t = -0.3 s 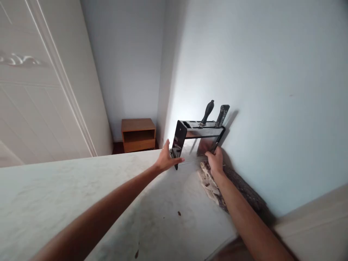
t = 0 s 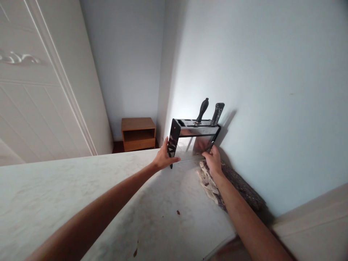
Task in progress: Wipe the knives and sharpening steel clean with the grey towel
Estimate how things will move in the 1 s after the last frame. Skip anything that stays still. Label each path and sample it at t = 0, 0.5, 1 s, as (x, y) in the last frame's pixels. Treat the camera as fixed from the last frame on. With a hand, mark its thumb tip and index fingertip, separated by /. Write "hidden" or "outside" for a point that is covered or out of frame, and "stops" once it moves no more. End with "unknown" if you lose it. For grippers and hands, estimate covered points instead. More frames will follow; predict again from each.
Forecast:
black and steel knife rack with sharpening steel: (191, 140) (177, 143) (149, 148)
cleaver with black handle: (209, 132) (192, 135) (165, 139)
left hand: (179, 159)/(167, 136) (160, 164)/(151, 137) (125, 176)/(119, 142)
right hand: (204, 153)/(205, 146) (192, 160)/(193, 149) (187, 163)/(187, 155)

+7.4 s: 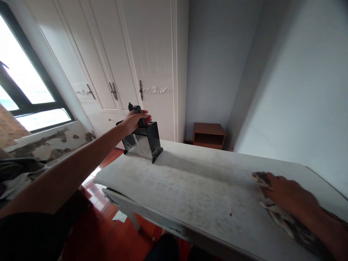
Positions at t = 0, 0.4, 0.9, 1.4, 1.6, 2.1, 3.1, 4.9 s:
cleaver with black handle: (144, 131) (144, 131) (142, 127) (138, 121) (136, 117) (129, 105) (147, 110) (223, 149)
grey towel: (285, 210) (207, 181) (214, 176) (214, 176) (213, 176) (212, 175) (213, 176) (223, 171)
left hand: (149, 115)/(147, 112) (149, 116)/(146, 112) (148, 115)/(146, 113) (145, 104)/(140, 104) (143, 97)/(139, 97) (135, 75)/(129, 76) (139, 59)/(140, 62) (197, 149)/(199, 149)
right hand: (268, 183)/(267, 179) (188, 180)/(186, 161) (200, 172)/(197, 157) (201, 173)/(196, 159) (201, 173)/(196, 159) (201, 173)/(195, 159) (201, 173)/(197, 158) (231, 150)/(216, 148)

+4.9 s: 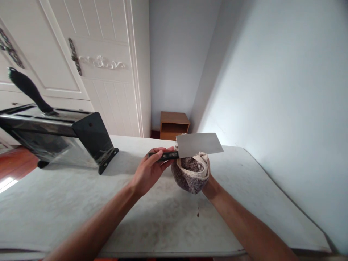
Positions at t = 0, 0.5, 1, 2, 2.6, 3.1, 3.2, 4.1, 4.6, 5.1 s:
cleaver with black handle: (190, 146) (183, 149) (175, 141) (178, 146) (174, 145) (171, 144) (172, 145) (171, 144) (169, 138) (182, 143)
grey towel: (191, 173) (184, 178) (180, 169) (189, 157) (203, 148) (210, 144) (206, 145) (202, 148) (203, 148) (181, 159)
left hand: (162, 152)/(164, 151) (172, 171)/(168, 169) (167, 167)/(166, 165) (162, 165)/(162, 160) (156, 160)/(157, 155) (153, 158)/(154, 153) (154, 158)/(156, 153) (155, 160)/(155, 154) (158, 159)/(157, 155) (164, 166)/(165, 158)
right hand: (199, 147)/(184, 146) (192, 150)/(182, 153) (186, 160)/(180, 158) (192, 145)/(192, 143) (201, 142)/(204, 140) (205, 142)/(210, 138) (201, 146)/(205, 142) (199, 149)/(202, 146) (198, 148)/(203, 144) (183, 165)/(178, 148)

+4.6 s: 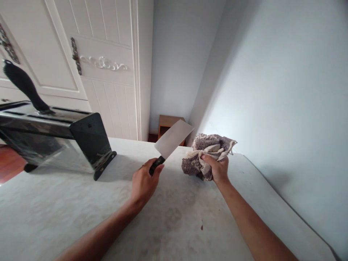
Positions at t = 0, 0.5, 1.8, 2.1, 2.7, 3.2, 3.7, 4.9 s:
cleaver with black handle: (171, 143) (184, 148) (174, 151) (181, 149) (178, 156) (179, 151) (177, 150) (180, 156)
grey towel: (207, 154) (185, 166) (200, 155) (184, 167) (203, 153) (208, 152) (191, 160) (208, 153)
left hand: (160, 164)/(158, 160) (165, 172)/(166, 163) (162, 172)/(162, 163) (162, 173)/(165, 164) (163, 173)/(166, 165) (164, 166)/(164, 172) (169, 165)/(165, 171) (166, 177)/(163, 175)
right hand: (202, 154)/(206, 150) (185, 171)/(182, 154) (198, 158)/(203, 144) (184, 174)/(179, 157) (199, 157)/(202, 143) (205, 152)/(210, 146) (189, 171)/(196, 153) (203, 155)/(208, 146)

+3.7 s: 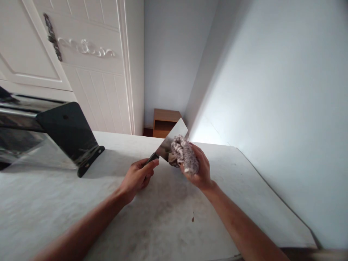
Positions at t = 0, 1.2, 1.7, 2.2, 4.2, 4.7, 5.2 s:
cleaver with black handle: (168, 144) (172, 150) (172, 146) (170, 141) (180, 140) (172, 144) (182, 163)
grey towel: (183, 154) (201, 146) (202, 149) (190, 158) (198, 199) (196, 157) (201, 155)
left hand: (159, 159)/(156, 166) (157, 172)/(153, 170) (156, 170)/(152, 170) (156, 167)/(155, 166) (163, 164)/(155, 173) (161, 162)/(151, 173) (163, 176)/(154, 180)
right hand: (180, 165)/(187, 146) (195, 149)/(201, 140) (199, 148)/(201, 144) (191, 157)/(189, 150) (190, 168)/(186, 167) (200, 154)/(197, 151) unknown

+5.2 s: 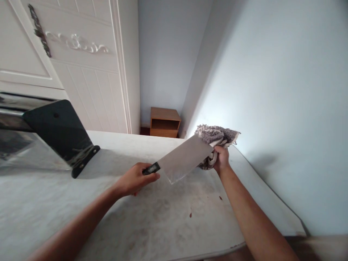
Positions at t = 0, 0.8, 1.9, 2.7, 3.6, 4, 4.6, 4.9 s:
cleaver with black handle: (179, 161) (167, 146) (174, 139) (160, 128) (166, 143) (154, 140) (163, 146) (166, 149)
grey towel: (198, 152) (207, 149) (172, 163) (176, 163) (171, 176) (174, 164) (179, 164) (188, 155)
left hand: (160, 174)/(151, 179) (156, 164)/(148, 171) (158, 167)/(153, 167) (155, 158)/(147, 163) (155, 176)/(144, 188) (159, 183)/(149, 187) (154, 192)/(157, 192) (153, 197)/(157, 197)

